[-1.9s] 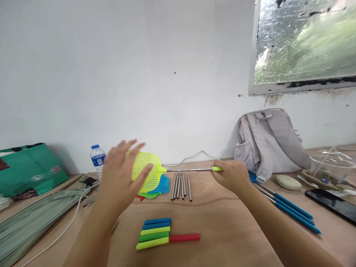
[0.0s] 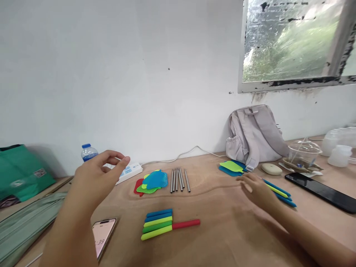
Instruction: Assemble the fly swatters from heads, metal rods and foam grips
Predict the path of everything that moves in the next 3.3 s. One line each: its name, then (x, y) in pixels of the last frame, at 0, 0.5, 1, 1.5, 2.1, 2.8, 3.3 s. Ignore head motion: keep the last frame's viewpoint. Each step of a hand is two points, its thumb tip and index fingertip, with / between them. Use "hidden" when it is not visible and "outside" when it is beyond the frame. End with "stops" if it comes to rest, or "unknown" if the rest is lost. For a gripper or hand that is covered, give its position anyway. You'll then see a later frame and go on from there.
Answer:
blue swatter head: (156, 179) (156, 179) (158, 180) (158, 181) (152, 174) (159, 184) (159, 185)
metal rod: (187, 180) (187, 180) (188, 179) (195, 180) (194, 179) (192, 168) (185, 179)
left hand: (129, 158)/(123, 160) (142, 163)/(139, 167) (155, 192)/(160, 178) (157, 190)/(160, 179) (149, 177)/(150, 174) (160, 186)/(160, 180) (162, 187)/(162, 180)

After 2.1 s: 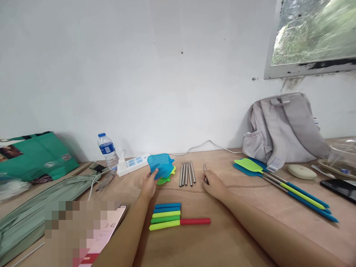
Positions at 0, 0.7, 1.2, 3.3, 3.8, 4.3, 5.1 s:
blue swatter head: (161, 165) (168, 177) (168, 177) (170, 182) (169, 183) (167, 183) (274, 155)
metal rod: (205, 174) (203, 163) (195, 174) (196, 183) (196, 184) (194, 184) (241, 190)
left hand: (158, 168)/(160, 166) (169, 179)/(169, 172) (170, 180)/(171, 172) (174, 181)/(170, 175) (172, 181)/(167, 175) (166, 179)/(163, 176) (169, 205)/(176, 200)
right hand: (206, 182)/(203, 181) (212, 170)/(210, 170) (205, 176)/(206, 177) (201, 186)/(203, 186) (200, 189)/(201, 186) (198, 188)/(199, 185) (237, 181)/(231, 190)

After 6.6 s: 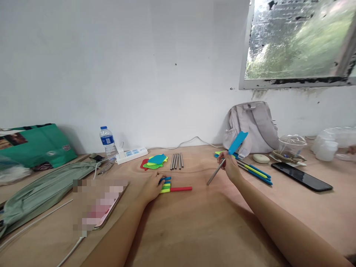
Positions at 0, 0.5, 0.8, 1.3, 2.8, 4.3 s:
blue swatter head: (238, 143) (234, 142) (232, 141) (232, 143) (234, 159) (220, 164)
metal rod: (216, 171) (219, 173) (218, 172) (218, 174) (201, 168) (192, 172)
blue foam grip: (166, 179) (166, 179) (166, 179) (166, 179) (179, 179) (171, 180)
left hand: (164, 180)/(168, 178) (164, 180)/(168, 179) (165, 180)/(169, 179) (166, 181)/(170, 179) (182, 180)/(185, 172) (174, 181)/(178, 176)
right hand: (226, 151)/(220, 159) (222, 153)/(220, 164) (221, 153)/(220, 166) (220, 154)/(220, 166) (217, 158)/(216, 162) (223, 162)/(221, 163)

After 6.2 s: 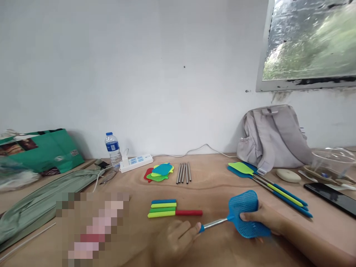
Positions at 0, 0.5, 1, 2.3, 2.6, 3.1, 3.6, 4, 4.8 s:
blue swatter head: (248, 214) (244, 212) (248, 190) (213, 151) (231, 150) (241, 158) (247, 159) (249, 157) (240, 158)
metal rod: (214, 223) (212, 221) (208, 205) (219, 186) (228, 183) (232, 190) (234, 191) (235, 190) (231, 189)
blue foam grip: (194, 232) (190, 224) (187, 217) (225, 212) (226, 200) (229, 207) (232, 207) (233, 206) (231, 203)
right hand: (240, 218)/(238, 217) (235, 213)/(235, 216) (254, 179)/(236, 193) (231, 191)/(223, 182) (224, 170)/(229, 170) (238, 178)/(235, 179) (241, 179)/(239, 183) (220, 179)/(238, 183) (223, 177)/(236, 183)

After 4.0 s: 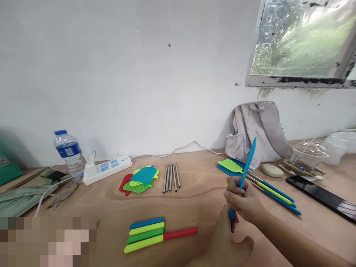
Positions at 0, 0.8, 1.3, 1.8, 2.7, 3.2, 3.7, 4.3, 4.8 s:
blue swatter head: (249, 160) (239, 161) (217, 155) (268, 167) (255, 182) (257, 173) (198, 157) (229, 162) (234, 169)
metal rod: (236, 202) (231, 200) (222, 190) (251, 200) (239, 203) (242, 199) (206, 188) (254, 178) (255, 183)
blue foam grip: (232, 219) (229, 215) (225, 208) (239, 217) (227, 214) (231, 215) (221, 225) (286, 203) (283, 207)
left hand: (249, 240)/(245, 218) (244, 235)/(243, 219) (233, 213)/(224, 202) (247, 228)/(244, 215) (234, 219)/(235, 220) (238, 216)/(235, 215) (217, 206)/(210, 192) (183, 228)/(186, 224) (172, 224)/(177, 224)
right hand: (222, 193)/(240, 194) (223, 189)/(237, 194) (232, 171)/(224, 174) (263, 162)/(258, 160) (246, 180)/(243, 177) (249, 166)/(246, 161) (206, 192)/(208, 199) (255, 186)/(251, 183) unknown

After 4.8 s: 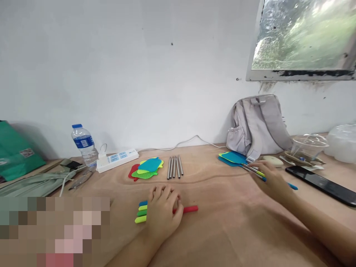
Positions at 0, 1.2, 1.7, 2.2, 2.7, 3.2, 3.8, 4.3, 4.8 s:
metal rod: (181, 165) (186, 165) (202, 160) (213, 173) (209, 177) (212, 178) (198, 175) stops
blue swatter head: (150, 165) (150, 165) (150, 165) (151, 165) (152, 170) (152, 165) (164, 171) (165, 173) (166, 174)
left hand: (176, 201)/(179, 201) (142, 182)/(148, 179) (141, 178)/(150, 167) (145, 179)/(156, 171) (150, 178)/(157, 172) (149, 171)/(154, 162) (158, 170)/(155, 167) (160, 171)/(158, 167) (161, 172)/(159, 168)

